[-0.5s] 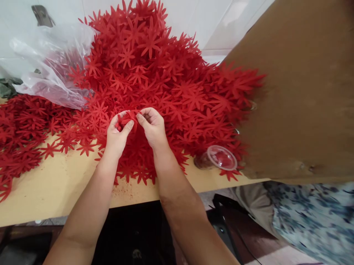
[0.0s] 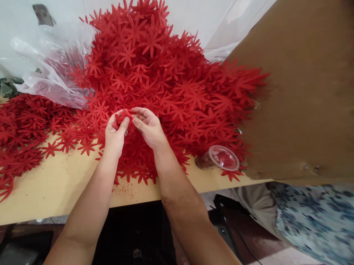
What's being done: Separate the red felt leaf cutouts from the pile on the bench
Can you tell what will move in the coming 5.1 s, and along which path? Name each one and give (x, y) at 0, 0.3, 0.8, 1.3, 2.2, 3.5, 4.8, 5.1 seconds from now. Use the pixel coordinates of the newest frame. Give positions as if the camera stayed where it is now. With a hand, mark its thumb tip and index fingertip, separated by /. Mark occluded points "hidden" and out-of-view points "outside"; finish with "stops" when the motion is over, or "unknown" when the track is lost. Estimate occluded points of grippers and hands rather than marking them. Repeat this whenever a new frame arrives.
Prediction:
small stack of red felt leaf cutouts: (124, 116) (128, 119) (122, 118) (123, 119) (126, 121) (130, 119) (114, 119) (110, 118)
left hand: (130, 116)/(125, 111) (133, 116)/(129, 113) (127, 115)/(125, 111) (132, 117)/(127, 114) (115, 112)/(127, 112) (135, 121)/(131, 119) (119, 113)/(119, 118) (114, 113)/(113, 117)
right hand: (132, 119)/(133, 112) (140, 111)/(141, 113) (131, 121)/(128, 117) (137, 114)/(141, 122) (125, 124)/(127, 116) (136, 114)/(137, 126) (132, 120)/(132, 122) (136, 115)/(142, 125)

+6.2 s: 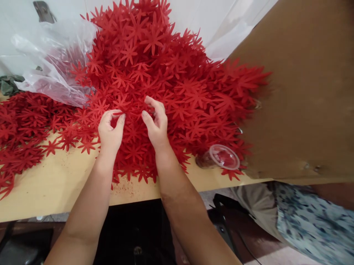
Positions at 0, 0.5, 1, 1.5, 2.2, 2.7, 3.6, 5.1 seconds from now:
small stack of red felt leaf cutouts: (117, 116) (131, 116) (133, 118) (109, 116) (116, 117) (127, 117) (130, 123) hidden
left hand: (125, 115)/(123, 116) (132, 119)/(131, 118) (139, 119)/(135, 117) (116, 112)/(109, 107) (123, 115)/(121, 111) (130, 120)/(127, 111) (128, 122)/(130, 123) (72, 143)/(73, 136)
right hand: (141, 113)/(143, 102) (138, 112)/(140, 115) (141, 111)/(142, 124) (138, 113)/(138, 118) (136, 116)/(137, 117) (132, 118)/(133, 118) (132, 120)/(134, 126) (149, 116)/(154, 107)

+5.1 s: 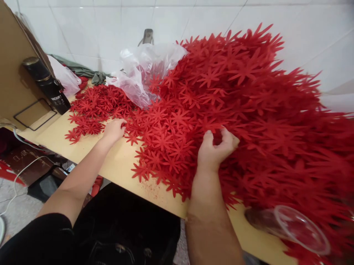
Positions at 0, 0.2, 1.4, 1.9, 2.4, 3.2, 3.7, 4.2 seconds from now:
small stack of red felt leaf cutouts: (123, 125) (123, 120) (184, 161) (176, 156) hidden hidden hidden hidden
left hand: (124, 127)/(126, 123) (126, 122)/(129, 119) (174, 135)/(202, 126) (173, 140)/(202, 130) (191, 152)/(213, 136) (173, 139)/(207, 142) (168, 139)/(197, 140) (163, 137)/(189, 142)
right hand: (208, 134)/(219, 128) (200, 134)/(211, 125) (194, 162)/(197, 128) (175, 166)/(184, 129) (172, 168)/(181, 131) (187, 164)/(206, 136) (163, 176)/(186, 148) (163, 170)/(176, 148)

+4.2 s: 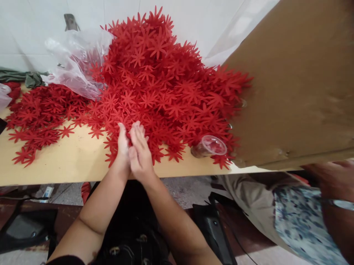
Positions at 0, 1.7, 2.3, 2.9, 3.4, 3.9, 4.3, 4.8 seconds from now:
small stack of red felt leaf cutouts: hidden (141, 138) (145, 134) (149, 133) (150, 132) (149, 132) (146, 132) (145, 131)
left hand: (120, 124)/(141, 121) (141, 130)/(143, 129) (144, 131)/(146, 130) (146, 130)/(147, 133) (148, 131)/(149, 135) (147, 130)/(149, 132) (148, 133)/(148, 132) (149, 130)/(146, 129)

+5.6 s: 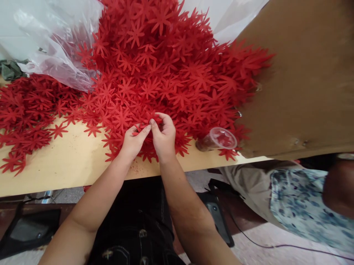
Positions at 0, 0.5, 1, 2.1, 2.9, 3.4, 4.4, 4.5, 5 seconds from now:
small stack of red felt leaf cutouts: (147, 125) (143, 125) (142, 127) (147, 128) (145, 126) (145, 123) (142, 123) (142, 123) (138, 119)
left hand: (152, 126)/(149, 125) (148, 124)/(143, 129) (150, 125)/(146, 130) (155, 128)/(153, 133) (151, 124)/(148, 122) (150, 125)/(147, 123) (141, 121)/(138, 120) (138, 121)/(136, 119) (136, 118)/(133, 118)
right hand: (151, 120)/(153, 117) (165, 114)/(166, 117) (160, 114)/(158, 109) (156, 117)/(155, 128) (154, 116)/(156, 126) (149, 120)/(150, 124) (150, 126)/(152, 129) (152, 125)/(154, 128) (161, 120)/(165, 123)

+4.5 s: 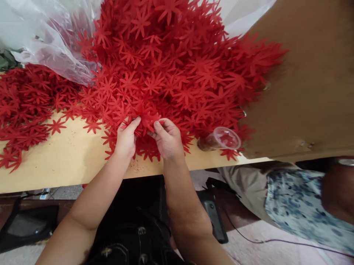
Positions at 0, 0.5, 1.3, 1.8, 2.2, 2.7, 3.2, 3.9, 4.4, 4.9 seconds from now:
red felt leaf cutout: hidden hidden hidden hidden hidden hidden hidden hidden (160, 107) (176, 106)
left hand: (141, 117)/(139, 116) (139, 115)/(135, 115) (145, 117)/(141, 116) (150, 119)/(147, 117) (142, 115)/(138, 114) (147, 114)/(147, 115) (147, 114)/(144, 116) (140, 111)/(140, 120) (155, 119)/(148, 117) (151, 117)/(146, 123)
right hand: (156, 122)/(156, 125) (165, 117)/(168, 121) (165, 114)/(166, 115) (160, 114)/(157, 116) (171, 109)/(173, 107) (157, 113)/(157, 115) (148, 119)/(150, 118) (144, 117)/(146, 119) (158, 106)/(158, 118) (179, 99)/(176, 102)

